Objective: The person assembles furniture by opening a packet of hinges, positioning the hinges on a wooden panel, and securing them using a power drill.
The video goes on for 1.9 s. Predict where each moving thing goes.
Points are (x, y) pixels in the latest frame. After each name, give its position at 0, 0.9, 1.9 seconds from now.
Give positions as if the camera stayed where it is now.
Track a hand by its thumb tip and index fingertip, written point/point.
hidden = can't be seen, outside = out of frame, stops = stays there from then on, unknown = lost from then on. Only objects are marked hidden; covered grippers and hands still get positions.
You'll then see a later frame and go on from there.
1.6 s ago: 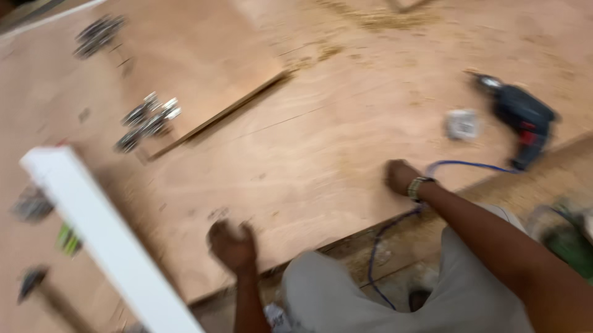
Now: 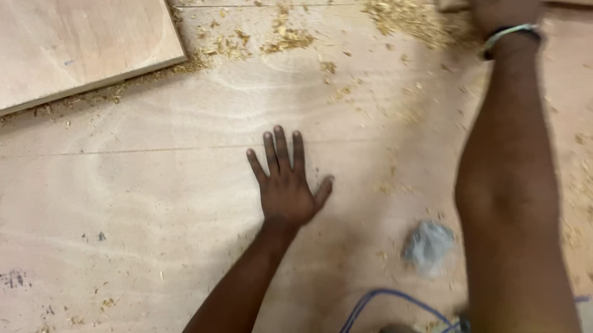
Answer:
plywood panel with black lettering: (456, 5) (355, 291) (307, 226)
dark blue power drill: (495, 314) (495, 314) (493, 282)
left hand: (334, 177)/(296, 130) (214, 303)/(193, 261) (244, 284)/(233, 268)
right hand: outside (247, 299)/(265, 256) (454, 270)/(515, 261)

